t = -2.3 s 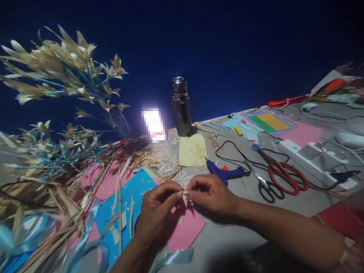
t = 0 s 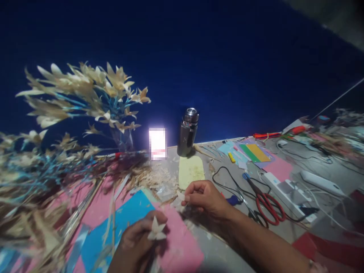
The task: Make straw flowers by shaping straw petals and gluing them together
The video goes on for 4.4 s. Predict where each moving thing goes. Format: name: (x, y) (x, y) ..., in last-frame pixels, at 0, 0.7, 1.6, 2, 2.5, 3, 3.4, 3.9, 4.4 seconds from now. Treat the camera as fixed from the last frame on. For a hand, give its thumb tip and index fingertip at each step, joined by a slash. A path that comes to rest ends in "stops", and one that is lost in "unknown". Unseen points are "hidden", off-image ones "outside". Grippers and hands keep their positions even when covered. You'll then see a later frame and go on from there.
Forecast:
small straw flower: (157, 231) (169, 229) (174, 242) (174, 238) (179, 238) (182, 243) (182, 240) stops
single straw petal: (181, 197) (176, 229) (186, 219) (184, 221) (182, 224) (182, 229) stops
left hand: (162, 232)/(159, 233) (170, 238)/(166, 234) (175, 237)/(174, 246) (177, 241)/(176, 239) (180, 239)/(177, 244) (181, 246)/(179, 247) (180, 242)/(177, 247) (178, 237)/(176, 246) (179, 237)/(177, 245)
right hand: (184, 201)/(186, 199) (178, 237)/(179, 233) (187, 228)/(188, 220) (184, 229)/(185, 223) (182, 231)/(184, 225) (181, 239)/(183, 229) (179, 238)/(183, 232) (181, 236)/(183, 232) (185, 234)/(182, 231)

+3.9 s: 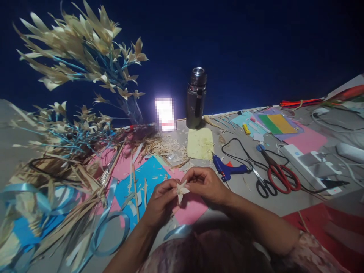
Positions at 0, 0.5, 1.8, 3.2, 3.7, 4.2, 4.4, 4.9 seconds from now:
small straw flower: (181, 190) (181, 190) (176, 188) (181, 190) (184, 188) (175, 184) (174, 184) (183, 188)
left hand: (180, 189)/(180, 195) (180, 189)/(179, 195) (178, 186)/(177, 191) (180, 186)/(179, 184) (182, 187)/(181, 184) (181, 188)/(175, 185) (179, 187)/(175, 186) (180, 189)/(176, 189)
right hand: (182, 188)/(184, 186) (185, 187)/(184, 185) (183, 182)/(185, 182) (180, 187)/(183, 185) (185, 182)/(188, 184) (185, 179)/(183, 179) (184, 181)/(184, 180) (185, 183)/(184, 184)

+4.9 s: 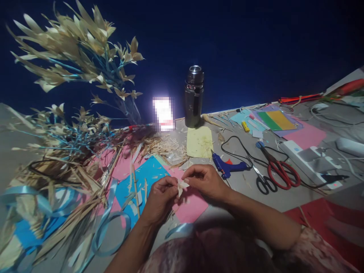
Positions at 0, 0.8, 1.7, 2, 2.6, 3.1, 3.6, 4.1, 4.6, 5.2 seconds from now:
small straw flower: (182, 187) (182, 191) (176, 186) (178, 188) (170, 185) (168, 182) (186, 182) (192, 187) (200, 194) (189, 181)
left hand: (179, 188)/(175, 188) (181, 193)/(178, 190) (179, 188)/(176, 187) (182, 188)/(177, 189) (174, 186)/(175, 187) (174, 184)/(173, 186) (187, 185)/(182, 183) (188, 187)/(185, 189) (192, 190)/(194, 196) (183, 177)/(185, 182)
right hand: (184, 182)/(183, 182) (183, 187)/(181, 185) (183, 186)/(183, 185) (181, 184)/(183, 185) (183, 176)/(186, 183) (183, 177)/(187, 182) (190, 175)/(188, 175) (192, 191)/(190, 197) (195, 185)/(197, 187) (234, 168)/(222, 160)

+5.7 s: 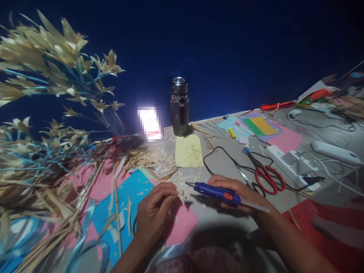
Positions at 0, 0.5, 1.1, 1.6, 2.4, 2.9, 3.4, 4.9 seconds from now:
small straw flower: (182, 197) (183, 197) (181, 198) (180, 198) (180, 198) (176, 197) (178, 201) (176, 203)
blue hot glue gun: (217, 193) (215, 196) (213, 198) (213, 197) (212, 193) (213, 169) (211, 178) (254, 153)
left hand: (173, 193)/(177, 199) (175, 196)/(180, 203) (175, 197)/(178, 203) (174, 198)/(176, 205) (174, 199)/(175, 204) (171, 197)/(169, 199) (172, 200)/(171, 204) (172, 202)/(170, 206)
right hand: (221, 208)/(211, 197) (215, 209)/(210, 203) (215, 212)/(211, 204) (217, 211)/(211, 204) (216, 206)/(209, 199) (221, 170)/(210, 165) (215, 182)/(208, 178) (256, 160)/(246, 154)

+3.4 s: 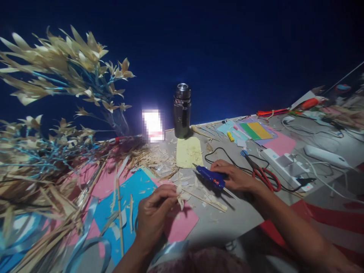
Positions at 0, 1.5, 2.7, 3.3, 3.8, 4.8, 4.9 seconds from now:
small straw flower: (180, 197) (178, 199) (185, 205) (181, 210) (183, 218) (163, 197) (164, 197)
blue hot glue gun: (211, 177) (251, 155) (215, 176) stops
left hand: (175, 196)/(174, 200) (175, 198)/(172, 202) (180, 204)/(180, 208) (177, 204)/(177, 209) (179, 209)/(182, 215) (170, 202)/(167, 198) (170, 199)/(167, 198)
right hand: (215, 181)/(208, 178) (253, 162)/(244, 156) (181, 208)/(183, 199) (191, 187)/(191, 190) (194, 193)/(191, 198) (184, 193)/(180, 196) (183, 192)/(179, 195)

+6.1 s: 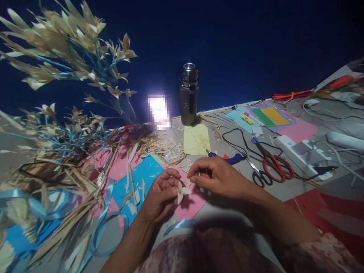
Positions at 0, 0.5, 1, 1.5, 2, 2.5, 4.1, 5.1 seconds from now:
small straw flower: (182, 192) (189, 196) (184, 196) (175, 182) (177, 182) (177, 182) (182, 184) (185, 180)
left hand: (179, 190)/(177, 178) (184, 195)/(183, 190) (182, 188)/(182, 191) (177, 184)/(177, 181) (180, 182)/(177, 181) (179, 180)/(177, 180) unknown
right hand: (194, 180)/(190, 183) (192, 187)/(188, 192) (192, 185)/(188, 191) (180, 187)/(180, 190) (182, 182)/(181, 183) (179, 180)/(180, 183) (180, 180)/(183, 181) (179, 183)/(181, 181)

